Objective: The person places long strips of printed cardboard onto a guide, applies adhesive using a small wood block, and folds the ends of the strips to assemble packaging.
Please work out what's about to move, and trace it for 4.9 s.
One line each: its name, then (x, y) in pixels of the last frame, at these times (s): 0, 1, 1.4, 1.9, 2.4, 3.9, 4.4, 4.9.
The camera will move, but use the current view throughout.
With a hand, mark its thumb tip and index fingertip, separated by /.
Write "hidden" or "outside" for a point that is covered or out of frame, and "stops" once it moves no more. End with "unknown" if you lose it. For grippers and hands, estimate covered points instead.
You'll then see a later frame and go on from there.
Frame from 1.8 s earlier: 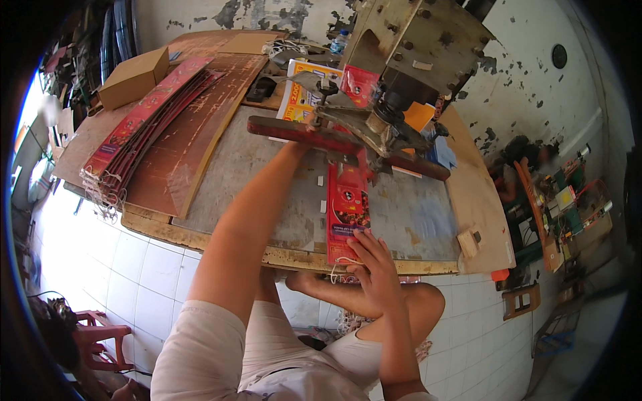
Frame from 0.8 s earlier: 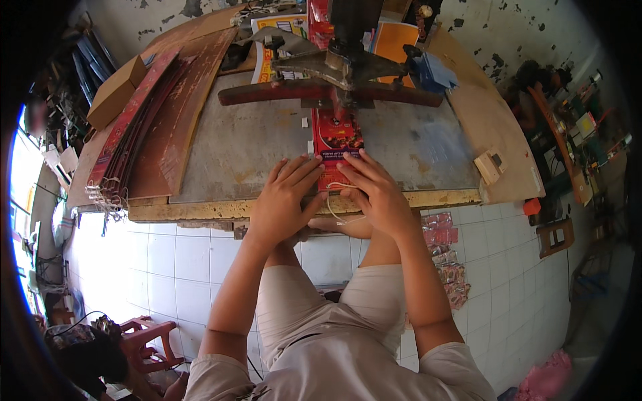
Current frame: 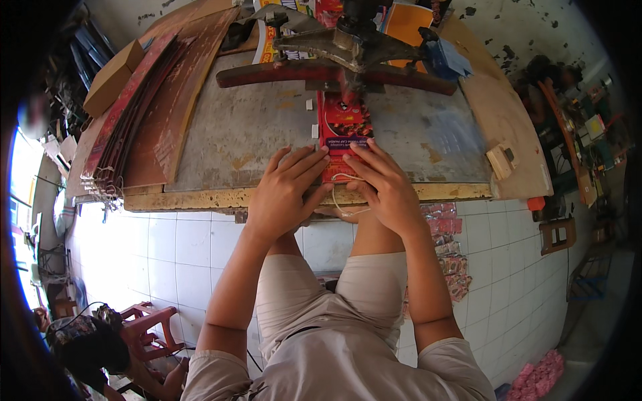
clear plastic sheet: hidden hidden hidden hidden hidden (311, 172) (412, 159) (412, 153)
right hand: (354, 186)/(346, 158) (354, 187)/(350, 158) (355, 185)/(349, 157) (356, 186)/(350, 158) (352, 189)/(357, 157) (386, 221)/(410, 169) (441, 165)/(446, 141) (440, 158)/(446, 137)

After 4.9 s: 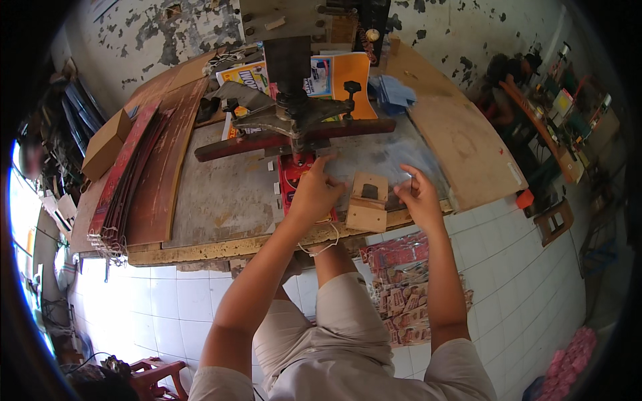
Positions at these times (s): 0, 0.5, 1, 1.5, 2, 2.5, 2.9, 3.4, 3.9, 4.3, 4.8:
small wooden block: (368, 203) (367, 203) (367, 203) (367, 203) (366, 202) (350, 216) (302, 204) (299, 173) stops
clear plastic sheet: (368, 190) (368, 193) (368, 193) (368, 192) (369, 191) (354, 203) (304, 192) hidden hidden hidden hidden
left hand: (345, 186)/(332, 156) (346, 201)/(353, 187) (347, 198)/(350, 188) (347, 198)/(349, 188) (339, 229)/(323, 202) (349, 246)/(330, 212) (348, 246)/(335, 221) (350, 241)/(329, 209) stops
right hand: (396, 189)/(399, 168) (384, 204)/(384, 191) (382, 203)/(380, 191) (383, 201)/(380, 189) (363, 235)/(365, 210) (363, 262)/(360, 228) (323, 240)/(309, 211) (312, 197)/(298, 177) (313, 199)/(302, 179) (311, 195)/(303, 176) (310, 195)/(306, 174)

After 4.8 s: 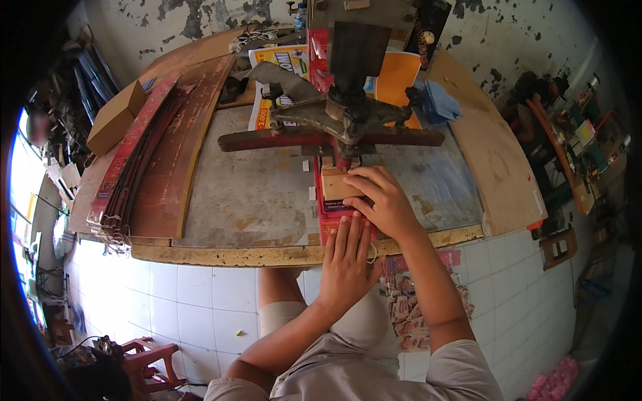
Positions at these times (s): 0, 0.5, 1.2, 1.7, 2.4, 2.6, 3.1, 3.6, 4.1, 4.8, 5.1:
red printed cardboard strip with string loop: (331, 159) (331, 159) (331, 159) (331, 159) (331, 159) (331, 159) (339, 167) (337, 155) (388, 186) (515, 313) (527, 288)
small wooden block: (340, 178) (385, 229) (499, 200) stops
left hand: (380, 259)/(365, 221) (323, 297)/(323, 290) (273, 261)/(265, 260) (275, 262)/(265, 260) (275, 265)/(264, 257) (274, 266)/(259, 257) (278, 261)/(268, 255) (280, 289)/(285, 280) (198, 209)/(191, 202) (195, 212)/(190, 204) (190, 213)/(186, 207)
right hand: (347, 203)/(346, 180) (394, 263)/(399, 239) (426, 234)/(429, 215) (427, 244)/(428, 221) (428, 245)/(429, 224) (428, 245)/(429, 224) (340, 248)/(346, 216) (339, 240)/(343, 208) (429, 259)/(420, 231) unknown

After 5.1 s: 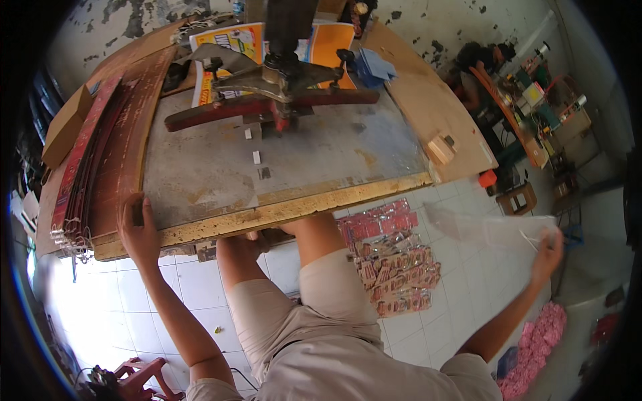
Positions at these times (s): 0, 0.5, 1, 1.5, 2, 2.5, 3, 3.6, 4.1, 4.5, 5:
red printed cardboard strip with string loop: (83, 142) (83, 142) (83, 142) (78, 143) (70, 153) (174, 245) (365, 237) (307, 224) (306, 230) stops
left hand: (142, 202)/(138, 197) (140, 204)/(136, 198) (61, 223)/(46, 215) (64, 227)/(58, 224) (46, 225)/(43, 219) (289, 339)/(276, 327) (260, 253)/(253, 251) (276, 206)/(269, 177) stops
right hand: (542, 232)/(547, 227) (333, 261)/(330, 257) (366, 242)/(365, 235) (334, 240)/(331, 231) (269, 286)/(258, 279) (218, 282)/(205, 247) (424, 300)/(412, 259) (344, 290)/(348, 243) (328, 214)/(329, 184) (312, 196)/(310, 171) (312, 197)/(311, 170)

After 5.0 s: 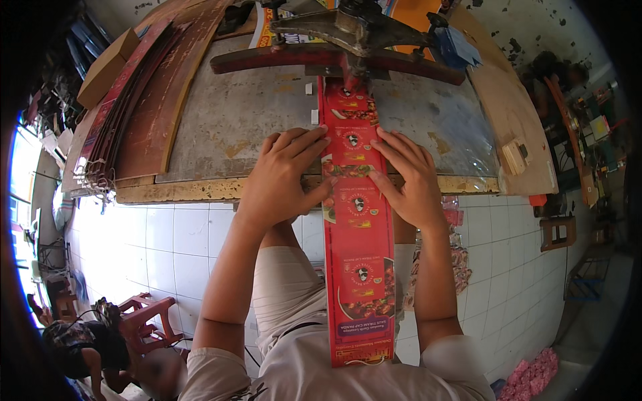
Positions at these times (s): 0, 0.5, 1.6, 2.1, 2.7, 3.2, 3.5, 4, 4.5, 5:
red printed cardboard strip with string loop: (357, 211) (357, 209) (358, 209) (357, 209) (347, 221) (351, 218) (350, 219) (352, 218) (353, 217) (361, 236)
small wooden block: (516, 156) (516, 156) (516, 156) (514, 155) (374, 180) stops
clear plastic sheet: hidden hidden hidden hidden hidden hidden (466, 150) (466, 144) (502, 144) (488, 128)
left hand: (327, 179)/(325, 141) (326, 177)/(324, 142) (328, 178)/(326, 140) (312, 201)/(321, 169) (310, 199)/(310, 173) (314, 197)/(314, 174) (309, 196)/(315, 173) (309, 196)/(316, 173) (309, 200)/(312, 172) (358, 182)/(332, 112)
right hand: (371, 175)/(376, 145) (371, 175)/(376, 144) (372, 175)/(376, 145) (507, 163)/(515, 146) (371, 227)/(371, 197) (456, 154)/(465, 143) (464, 145)/(467, 130) (464, 140)/(468, 130) (496, 121)/(501, 108) (493, 115)/(488, 88)

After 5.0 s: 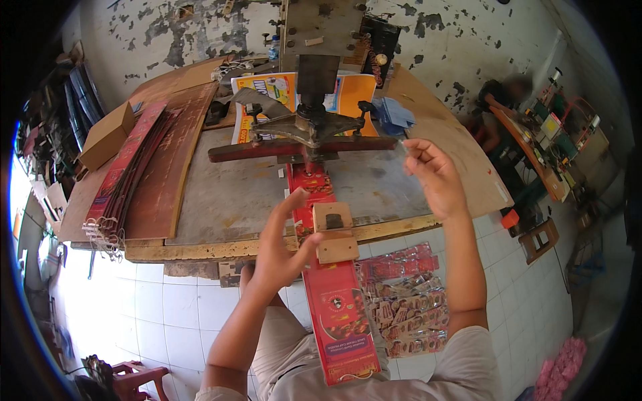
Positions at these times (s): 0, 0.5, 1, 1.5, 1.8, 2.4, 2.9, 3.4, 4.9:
clear plastic sheet: (406, 175) (335, 189) (331, 215) (329, 221) stops
left hand: (319, 234)/(296, 189) (304, 194)/(288, 164) (302, 217)/(293, 189) (310, 240)/(317, 221) (311, 231)/(315, 210) (310, 241)/(312, 232) stops
right hand: (407, 165)/(402, 147) (361, 195)/(357, 174) (360, 218)/(349, 203) (353, 224)/(345, 213) (351, 217)/(341, 209) (348, 234)/(347, 224) (348, 231)/(343, 219) (353, 217)/(353, 197) (347, 223)/(340, 218)

